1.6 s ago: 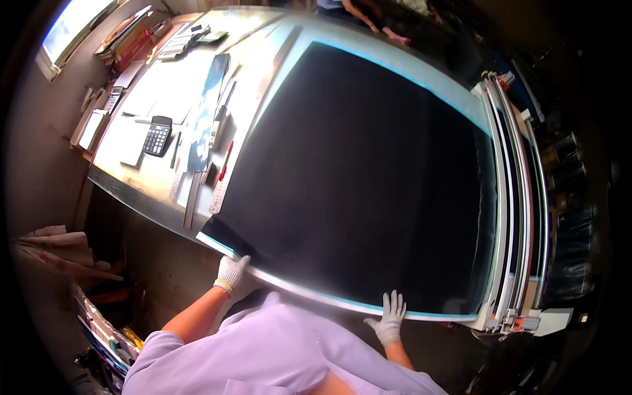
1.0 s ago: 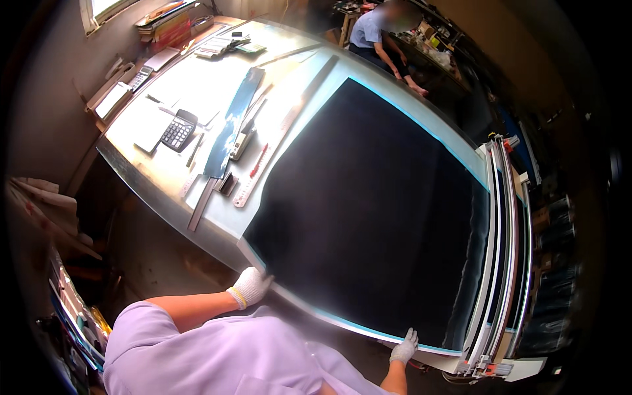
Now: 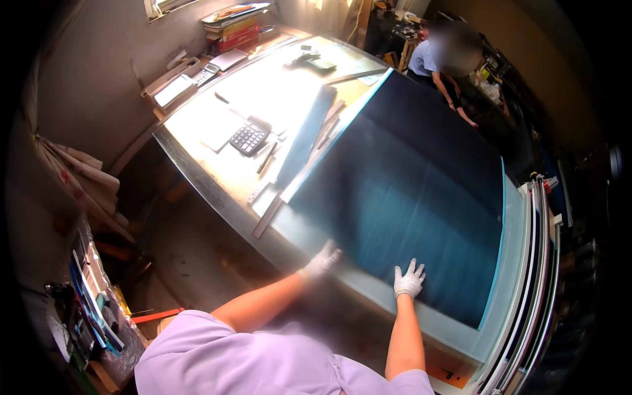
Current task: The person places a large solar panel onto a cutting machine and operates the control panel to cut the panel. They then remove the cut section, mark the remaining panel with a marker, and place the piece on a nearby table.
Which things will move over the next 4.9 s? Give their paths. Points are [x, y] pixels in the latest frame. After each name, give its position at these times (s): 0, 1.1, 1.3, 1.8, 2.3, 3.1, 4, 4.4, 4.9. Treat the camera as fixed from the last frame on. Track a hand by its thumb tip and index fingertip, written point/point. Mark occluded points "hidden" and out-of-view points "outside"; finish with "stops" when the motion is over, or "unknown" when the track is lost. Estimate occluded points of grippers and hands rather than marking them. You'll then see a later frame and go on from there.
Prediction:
large black sheet with white backing: [415, 193] [445, 240] [472, 261] [452, 251] [452, 318] hidden hidden hidden hidden
left hand: [340, 250]/[337, 243] [327, 196]/[339, 175] [385, 255]/[415, 238] [300, 272]/[304, 247] [306, 301]/[307, 298] outside outside outside [533, 378]/[533, 375]
right hand: [396, 269]/[415, 260] [435, 362]/[452, 355] [465, 317]/[460, 308] [475, 239]/[465, 250] [537, 323]/[546, 303] unknown

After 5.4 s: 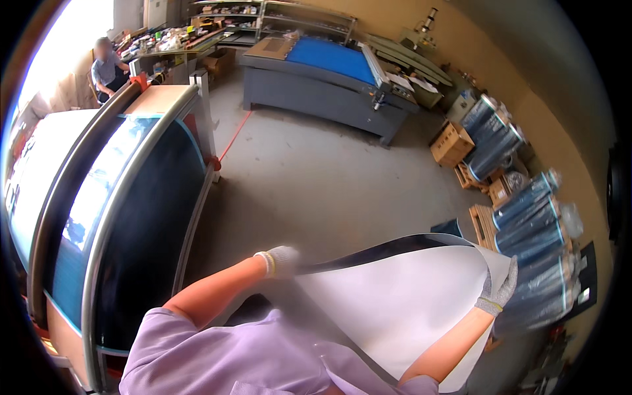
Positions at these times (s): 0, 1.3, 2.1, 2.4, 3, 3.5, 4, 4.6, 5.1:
large black sheet with white backing: [400, 296] [356, 38] [310, 31] [308, 37] [324, 53] [327, 56] stops
left hand: [292, 272]/[295, 269] [331, 75]/[330, 77] [311, 72]/[312, 73] [315, 68]/[316, 69] [307, 78]/[308, 80] [310, 70]/[311, 73] [313, 68]/[306, 62] stops
right hand: [511, 266]/[509, 255] [368, 14]/[368, 13] [302, 11]/[302, 13] [300, 21]/[300, 26] [365, 65]/[364, 67] [363, 79]/[365, 80] [350, 77]/[358, 76] [358, 83]/[364, 81] [359, 84]/[364, 81]

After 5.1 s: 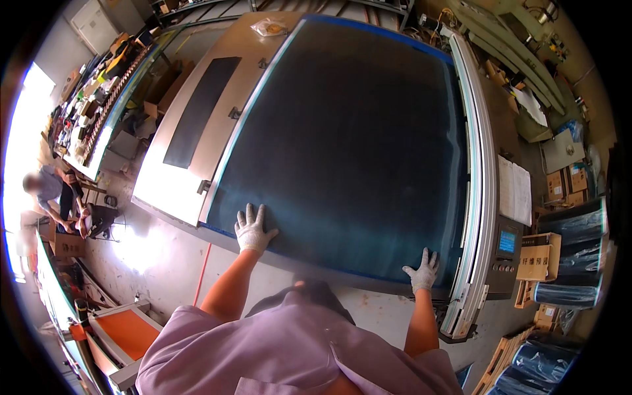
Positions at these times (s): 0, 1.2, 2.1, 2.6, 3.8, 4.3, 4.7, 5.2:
large black sheet with white backing: [346, 143] [340, 159] [347, 174] [370, 177] [430, 176] [429, 173] [434, 188] [442, 246]
left hand: [276, 231]/[261, 205] [269, 230]/[253, 209] [272, 230]/[258, 207] [264, 225]/[252, 204] [400, 264]/[393, 248] [401, 264]/[395, 248] [399, 267]/[397, 253] [391, 258]/[390, 245]
right hand: [405, 269]/[428, 248] [400, 273]/[421, 252] [401, 274]/[424, 255] [405, 280]/[417, 269] [458, 284]/[462, 269] [458, 283]/[459, 272] [458, 284]/[461, 274] [465, 283]/[466, 277]

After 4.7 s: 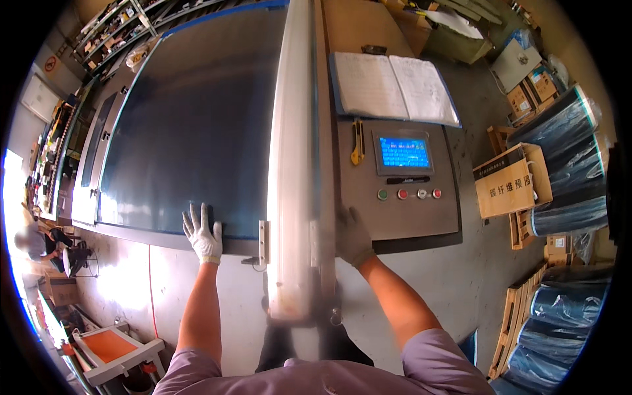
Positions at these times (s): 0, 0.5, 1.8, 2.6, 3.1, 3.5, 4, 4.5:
large black sheet with white backing: [199, 118] [205, 176] [225, 217] [189, 112] [194, 104] [205, 121] [205, 125] [207, 128]
left hand: [215, 221]/[201, 204] [203, 212]/[197, 198] unknown
right hand: [330, 234]/[333, 219] [327, 230]/[324, 219] [331, 228]/[326, 218] [333, 234]/[334, 212] [327, 235]/[330, 215] [350, 225]/[356, 210] [386, 205]/[391, 203] [385, 207]/[389, 204]

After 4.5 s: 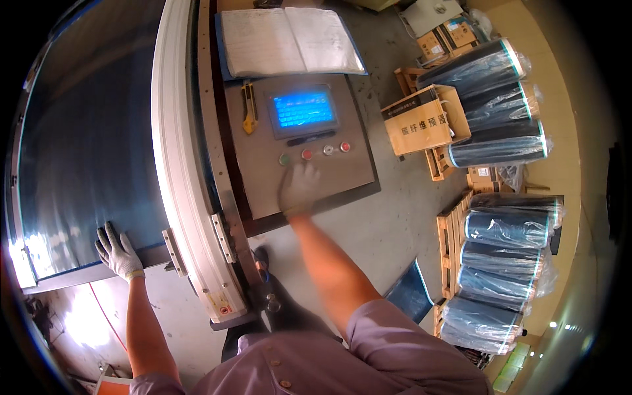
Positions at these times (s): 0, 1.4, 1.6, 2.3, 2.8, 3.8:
right hand: [291, 171]/[295, 167] [320, 130]/[323, 118] [301, 120]/[304, 103] [293, 131]/[293, 114] [294, 133]/[297, 118] [284, 175]/[287, 160]

